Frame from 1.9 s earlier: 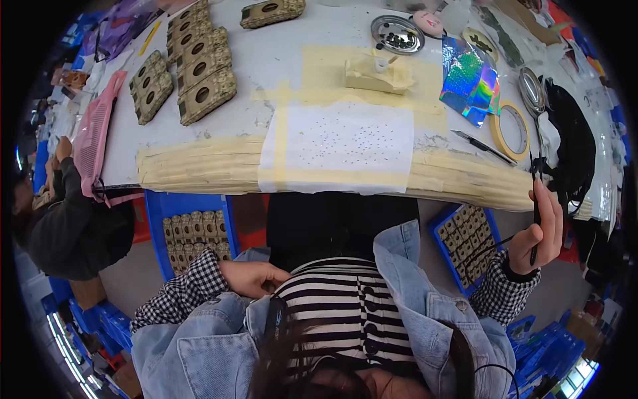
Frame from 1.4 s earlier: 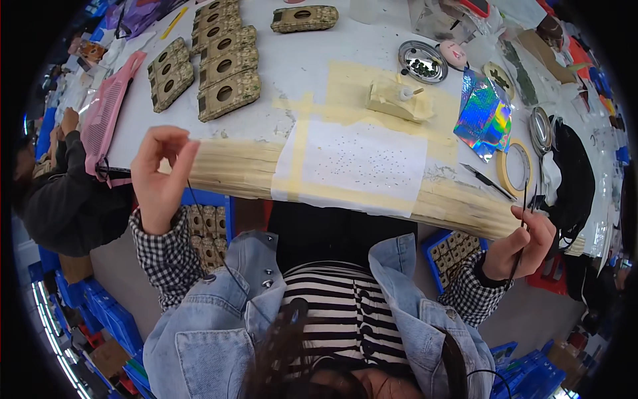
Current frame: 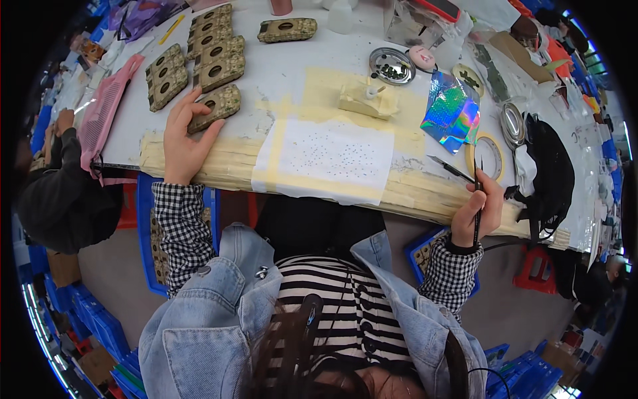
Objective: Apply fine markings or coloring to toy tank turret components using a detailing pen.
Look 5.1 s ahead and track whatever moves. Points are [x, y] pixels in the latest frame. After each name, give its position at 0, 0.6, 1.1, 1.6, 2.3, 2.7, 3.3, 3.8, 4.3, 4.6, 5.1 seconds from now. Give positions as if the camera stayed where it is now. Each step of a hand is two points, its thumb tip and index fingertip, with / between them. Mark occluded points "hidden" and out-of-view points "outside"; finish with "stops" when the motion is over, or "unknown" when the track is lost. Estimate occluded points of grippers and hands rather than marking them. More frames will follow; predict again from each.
camouflage toy tank hull: [213, 108] [209, 115] [302, 199] [301, 185] [291, 160] [309, 155] hidden hidden [300, 149] [287, 140] [296, 138]
black tweezers: [478, 202] [481, 200] [403, 197] [384, 187] [408, 112] [446, 129] [397, 143] [395, 143] [433, 117] [413, 108] [404, 108]
thin needle applicator with taped handle: [380, 90] [380, 90] [380, 90] [380, 90] [378, 88] [400, 93] [354, 136] [352, 134] [393, 93] [382, 83] [377, 89]
left hand: [217, 122]/[206, 113] [215, 126]/[196, 102] [293, 233]/[284, 143] [276, 223]/[313, 133] [246, 142]/[312, 122] [273, 137]/[316, 116] unknown
right hand: [482, 188]/[481, 173] [488, 190]/[486, 175] [343, 258]/[384, 203] [320, 240]/[358, 195] [385, 94]/[392, 85] [413, 100]/[419, 88] [360, 136]/[362, 126] [360, 134]/[359, 126] [408, 92]/[409, 91] [394, 85]/[400, 82] [387, 93]/[392, 87]

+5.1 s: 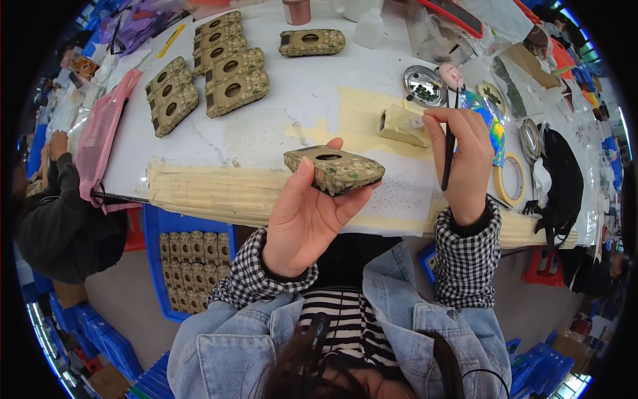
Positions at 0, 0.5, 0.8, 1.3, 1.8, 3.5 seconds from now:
camouflage toy tank hull: [334, 169] [319, 167] [275, 165] [284, 166] [285, 169] hidden
black tweezers: [450, 140] [480, 156] [451, 202] [433, 190] [428, 187] [430, 186]
left hand: [293, 159]/[342, 143] [271, 159]/[328, 136] [226, 171]/[284, 131] stops
right hand: [432, 123]/[438, 117] [456, 133]/[464, 104] [438, 205]/[445, 163] [402, 194]/[398, 183] [398, 190]/[394, 182] [402, 188]/[396, 182]

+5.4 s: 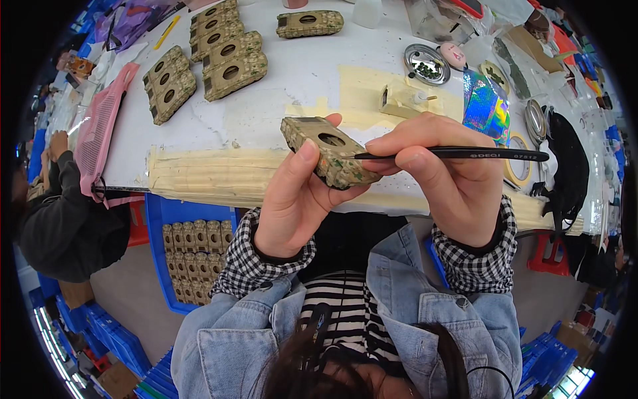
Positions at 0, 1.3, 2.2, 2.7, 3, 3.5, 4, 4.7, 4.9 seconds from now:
camouflage toy tank hull: [330, 151] [331, 149] [334, 149] [332, 146] [338, 148] [350, 156] [350, 156] [315, 148] [307, 149]
black tweezers: [449, 154] [446, 154] [500, 148] [459, 126] [471, 132] [446, 160] [440, 157] [486, 131] [469, 125]
thin needle applicator with taped handle: [431, 98] [431, 98] [431, 98] [430, 99] [436, 97] [389, 144] [383, 141] [452, 93] [435, 91]
left hand: [294, 137]/[339, 121] [296, 136]/[340, 121] [293, 134]/[346, 123] [283, 132]/[346, 120] [291, 131]/[353, 118] [303, 136]/[367, 126] [305, 137]/[367, 127] [269, 134]/[337, 115] [259, 133]/[329, 113]
right hand: [404, 150]/[383, 144] [403, 150]/[381, 145] [481, 132]/[453, 104] [436, 102]/[444, 91] [448, 102]/[456, 95] [394, 141]/[399, 134] [389, 136]/[395, 134] [462, 92]/[469, 94] [446, 92]/[454, 88]

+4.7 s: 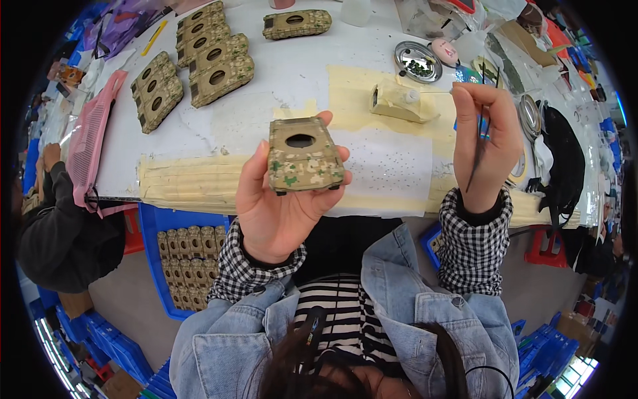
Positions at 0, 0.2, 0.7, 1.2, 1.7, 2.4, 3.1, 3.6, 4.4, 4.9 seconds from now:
camouflage toy tank hull: [304, 154] [296, 154] [302, 160] [309, 163] [310, 165] [311, 165] [314, 164] [333, 175] [342, 206] [346, 207]
black tweezers: [480, 130] [462, 124] [457, 173] [457, 173] [456, 163] [457, 163] [457, 162] [465, 158] [457, 139] [454, 138]
thin needle applicator with taped handle: [445, 92] [427, 89] [421, 98] stops
left hand: [257, 141]/[325, 118] [246, 141]/[318, 116] [246, 144]/[321, 118] [253, 145]/[325, 120] [256, 146]/[329, 124] [259, 149]/[330, 123] [261, 149]/[331, 123] [284, 150]/[339, 124] [306, 201]/[367, 145] [296, 212]/[369, 147]
right hand: [455, 91]/[462, 93] [438, 91]/[447, 86] [439, 165]/[447, 138] [434, 168]/[427, 160] [434, 159]/[424, 155] unknown

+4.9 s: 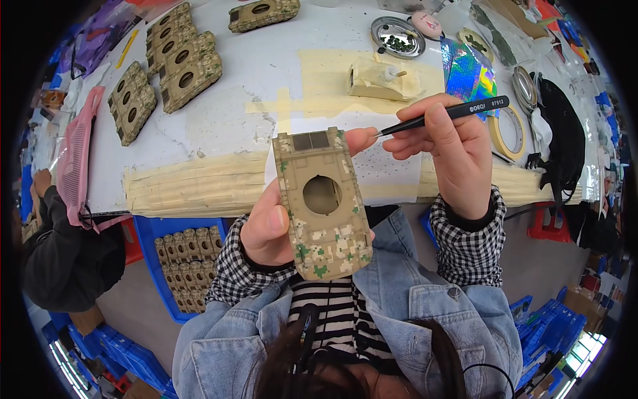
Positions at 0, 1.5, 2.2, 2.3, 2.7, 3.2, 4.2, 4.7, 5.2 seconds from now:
camouflage toy tank hull: [323, 203] [334, 214] [333, 213] [332, 213] [320, 176] [324, 160] stops
black tweezers: [442, 115] [455, 122] [453, 118] [454, 118] [474, 141] [435, 165] hidden hidden hidden
left hand: [263, 217]/[346, 133] [316, 246]/[341, 141] [314, 245]/[339, 138] [311, 244]/[339, 137] [257, 154]/[330, 115] [260, 145]/[327, 124] [264, 143]/[326, 126] [265, 142]/[327, 125] unknown
right hand: [434, 106]/[404, 115] [440, 115]/[407, 120] [437, 111]/[406, 117] [438, 110]/[406, 116] [476, 135]/[430, 126] [375, 180]/[360, 159] unknown

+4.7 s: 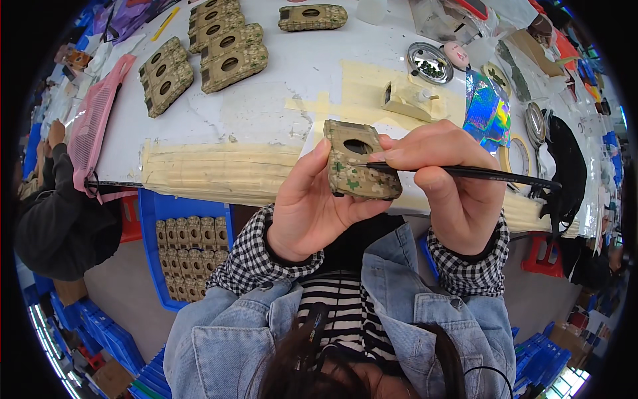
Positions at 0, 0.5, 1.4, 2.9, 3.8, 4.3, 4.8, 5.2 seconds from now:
black tweezers: hidden hidden [457, 182] [474, 133] [467, 166] [457, 159] [459, 159] [483, 131]
thin needle applicator with taped handle: [434, 97] [434, 97] [434, 97] [434, 97] [424, 150] [412, 144] [413, 145] [452, 86]

